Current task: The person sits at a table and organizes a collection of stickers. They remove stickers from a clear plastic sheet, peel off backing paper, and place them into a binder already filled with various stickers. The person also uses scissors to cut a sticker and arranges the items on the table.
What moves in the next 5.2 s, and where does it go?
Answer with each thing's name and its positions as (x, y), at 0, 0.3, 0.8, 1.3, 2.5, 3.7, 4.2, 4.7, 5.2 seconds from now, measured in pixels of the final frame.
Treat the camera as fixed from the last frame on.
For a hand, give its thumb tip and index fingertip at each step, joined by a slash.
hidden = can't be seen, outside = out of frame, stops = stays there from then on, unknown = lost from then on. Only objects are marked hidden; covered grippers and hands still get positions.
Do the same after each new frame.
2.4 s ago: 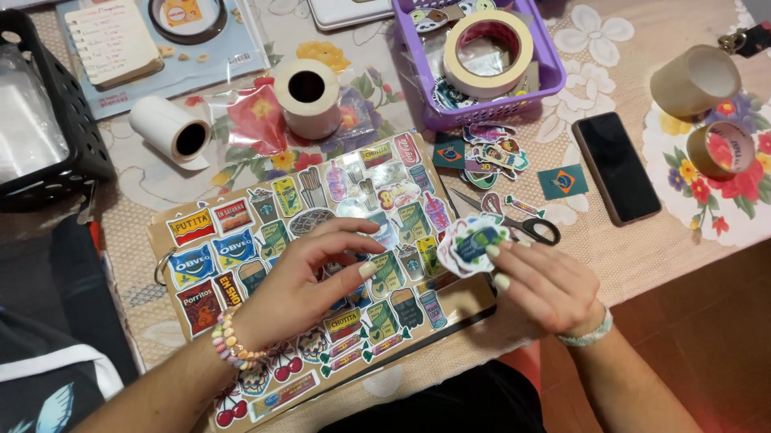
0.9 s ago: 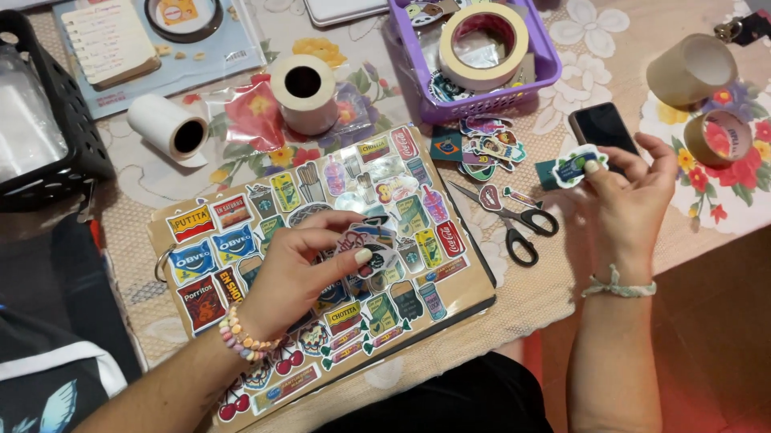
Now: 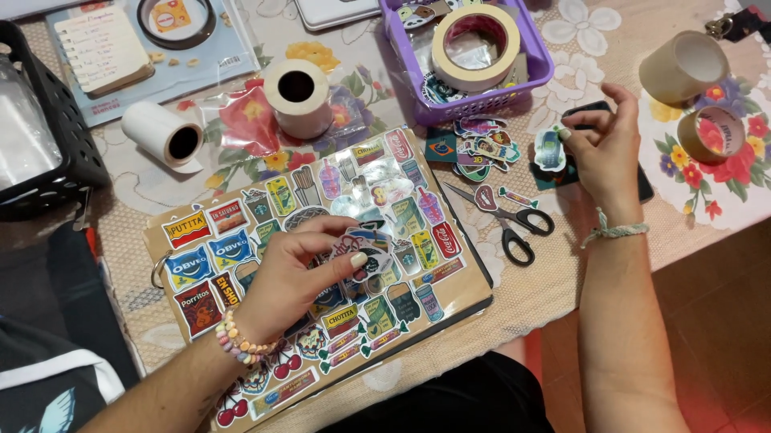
green mobile phone sticker: (551, 149) (542, 180) (493, 245) (502, 238) (489, 249) (489, 249) hidden hidden hidden
small maroon oval sticker: (485, 197) (485, 197) (485, 197) (485, 197) (509, 243) hidden hidden hidden hidden
black-handled scissors: (504, 216) (504, 216) (504, 216) (528, 193) (520, 204) stops
maroon dollar sign sticker: hidden hidden hidden hidden hidden hidden hidden (398, 237) (467, 218)
blue and white sticker: hidden hidden hidden hidden hidden (371, 242) (372, 247) (417, 235) (485, 218)
right hand: (567, 131)/(601, 91) (556, 164)/(586, 118) (499, 230)/(514, 173) (510, 224)/(541, 164) (509, 235)/(519, 168) (523, 218)/(552, 159) (402, 269)/(431, 190) (426, 233)/(444, 182) (494, 218)/(517, 179)

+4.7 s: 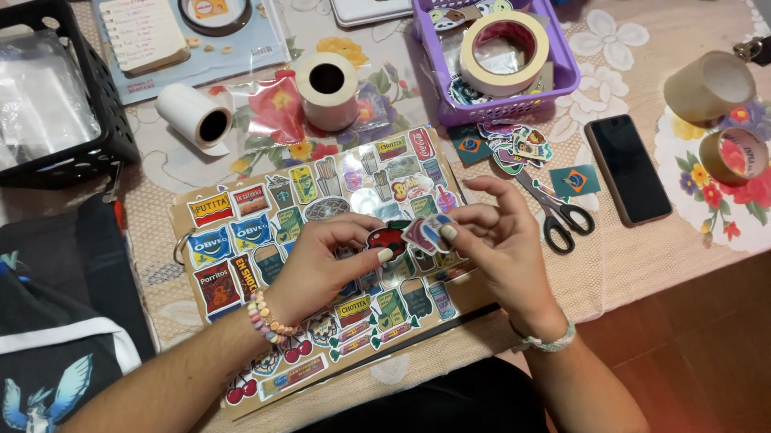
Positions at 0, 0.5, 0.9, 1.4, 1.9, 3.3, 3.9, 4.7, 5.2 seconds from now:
maroon dollar sign sticker: (418, 233) (487, 221) (503, 229) hidden hidden (506, 237) stops
blue and white sticker: (438, 232) (504, 221) (530, 233) (532, 231) (532, 231) (532, 231) (532, 231) (532, 231) hidden
red cherry skull sticker: (387, 241) (389, 242) (390, 242) (389, 242) (387, 242) (389, 243) (464, 303) (523, 259) (530, 239)
small wrapped candy sticker: hidden hidden hidden hidden (454, 227) (563, 128) stops
right hand: (447, 231)/(468, 183) (514, 223)/(538, 186) (538, 237)/(563, 198) (448, 260)/(456, 198) (466, 226)/(470, 176) (460, 230)/(483, 161) (474, 290)/(473, 234) (536, 248)/(556, 205) (499, 176)/(524, 130)

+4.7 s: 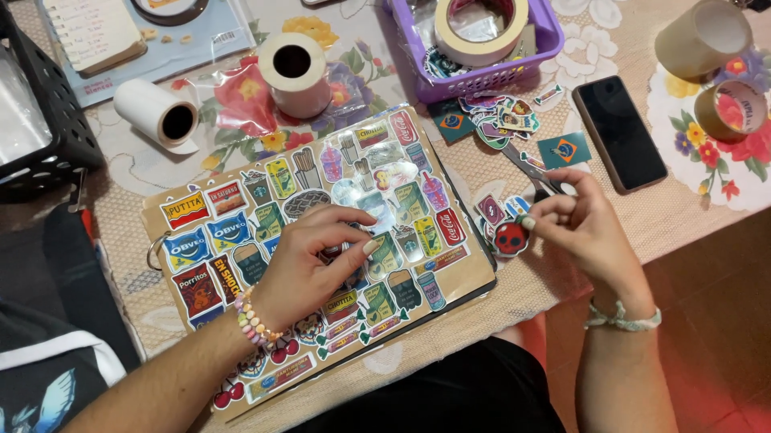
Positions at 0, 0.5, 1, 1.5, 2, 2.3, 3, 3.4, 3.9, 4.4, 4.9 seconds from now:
red cherry skull sticker: (511, 238) (516, 218) stops
small wrapped candy sticker: hidden hidden hidden hidden hidden (376, 233) (430, 187) (574, 92) (560, 95) (538, 100) (538, 100)
purple lighter sticker: hidden hidden hidden hidden (373, 260) (375, 260) (371, 248) (369, 247) (370, 245) (377, 247) (510, 195)
sticker bunch with green alien and cartoon duck: (495, 120) (493, 123) (508, 133) (392, 252) (373, 242) stops
left hand: (371, 244)/(375, 247) (366, 240)/(372, 246) (363, 238)/(371, 241) (382, 263)/(400, 258) (370, 250)/(375, 247) (369, 252)/(373, 250) (366, 253)/(367, 239) (371, 249)/(348, 266) (373, 249)/(355, 264) (374, 253)/(375, 240) (372, 249)/(373, 237)
right hand: (525, 225)/(543, 178) (483, 152)/(506, 102) (513, 151)/(521, 144) (424, 319)/(420, 311) (387, 275)/(389, 254) (376, 238)/(407, 191) (437, 186)/(455, 148) (579, 97)/(622, 68) (537, 92)/(583, 43) (385, 239)/(402, 188) (517, 188)/(557, 143)

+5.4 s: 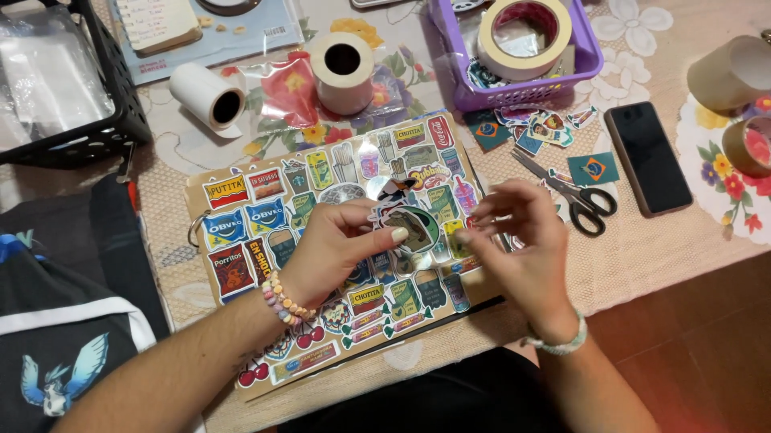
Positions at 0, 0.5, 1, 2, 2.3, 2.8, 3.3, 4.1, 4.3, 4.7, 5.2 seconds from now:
gray-olive sticker with white back: (410, 229) (428, 220) (538, 220) (500, 316) (504, 321) (524, 304) (521, 317) (465, 318) (467, 319) (520, 269) (487, 280)
sticker bunch with green alien and cartoon duck: (408, 224) (402, 223) (241, 100) (271, 119) (274, 120) (282, 127) (400, 331) (435, 399) (435, 400) (391, 373) (362, 268)
left hand: (400, 239)/(401, 228) (404, 237)/(403, 225) (255, 126)/(248, 97) (277, 138)/(275, 114) (281, 141)/(279, 119) (286, 145)/(286, 119) (378, 311)/(390, 303) (425, 377)/(416, 364) (423, 377)/(420, 367) (387, 347)/(395, 346) (360, 279)/(367, 253)
right hand: (457, 227)/(498, 182) (437, 226)/(458, 194) (539, 221)/(562, 186) (514, 324)/(523, 318) (521, 328)/(520, 323) (553, 305)/(543, 297) (531, 323)/(535, 313) (488, 322)/(486, 305) (497, 337)/(497, 321) (526, 278)/(525, 273) (505, 276)/(509, 230)

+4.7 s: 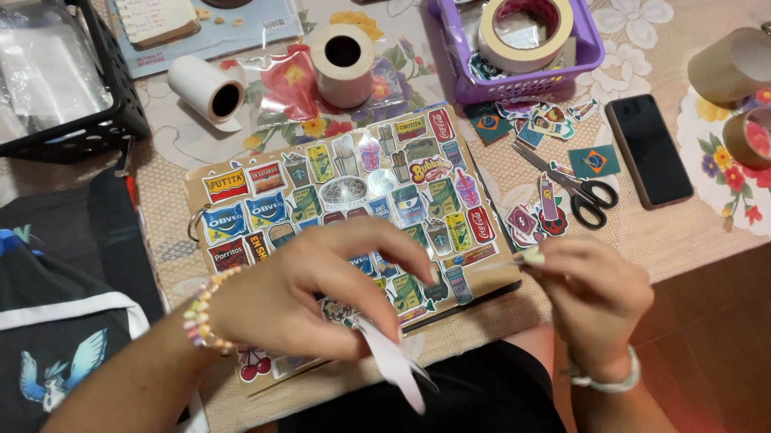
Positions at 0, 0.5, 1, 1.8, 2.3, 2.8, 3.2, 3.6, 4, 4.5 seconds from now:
gray-olive sticker with white back: (520, 260) (487, 274) (483, 274) stops
sticker bunch with green alien and cartoon duck: (393, 362) (362, 258) (366, 255) (409, 240) (411, 252) (414, 331) (413, 349) (410, 348) (413, 350) (407, 261)
left hand: (388, 337)/(396, 335) (360, 269)/(368, 243) (362, 268)/(368, 246) (401, 250)/(352, 253) (403, 262)/(349, 259) (402, 331)/(411, 322) (403, 345)/(383, 340) (402, 343)/(378, 335) (405, 344)/(395, 338) (393, 273)/(400, 259)
right hand: (526, 269)/(526, 264) (505, 269)/(508, 223) (495, 271)/(500, 231) (481, 296)/(476, 282) (589, 260)/(581, 255) (476, 315)/(468, 313) (468, 311)/(453, 301) (476, 300)/(465, 296) (476, 311)/(468, 300) (570, 224)/(592, 196)

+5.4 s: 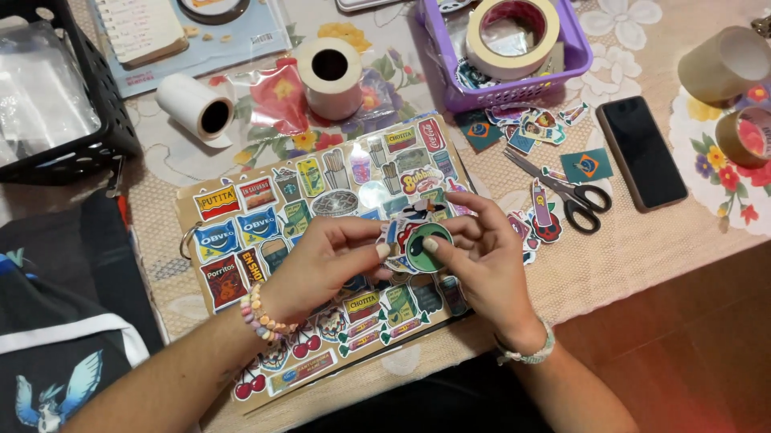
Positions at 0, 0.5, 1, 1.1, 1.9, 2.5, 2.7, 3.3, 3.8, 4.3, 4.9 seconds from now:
sticker bunch with green alien and cartoon duck: (422, 244) (422, 237) (421, 242) (422, 241) (419, 246) (429, 233) (430, 237) (422, 238) (437, 239) (419, 234) (381, 213)
blue striped number sticker: hidden hidden hidden hidden hidden hidden hidden hidden (397, 244) (389, 242) (410, 227)
left hand: (398, 252)/(407, 233) (392, 252)/(397, 227) (385, 236)/(393, 220) (386, 235)/(391, 217) (379, 224)/(382, 209) (382, 231)/(387, 215) (382, 230)/(389, 214) (393, 245)/(393, 220) (378, 227)/(381, 217) (385, 229)/(390, 218) (370, 217)/(370, 198)
right hand: (428, 244)/(448, 196) (429, 230)/(453, 185) (429, 242)/(454, 197) (426, 241)/(449, 198) (427, 251)/(467, 187) (459, 224)/(497, 179) (449, 231)/(486, 187) (431, 232)/(462, 192) (454, 228)/(487, 189) (426, 227)/(458, 190) (435, 220)/(472, 167)

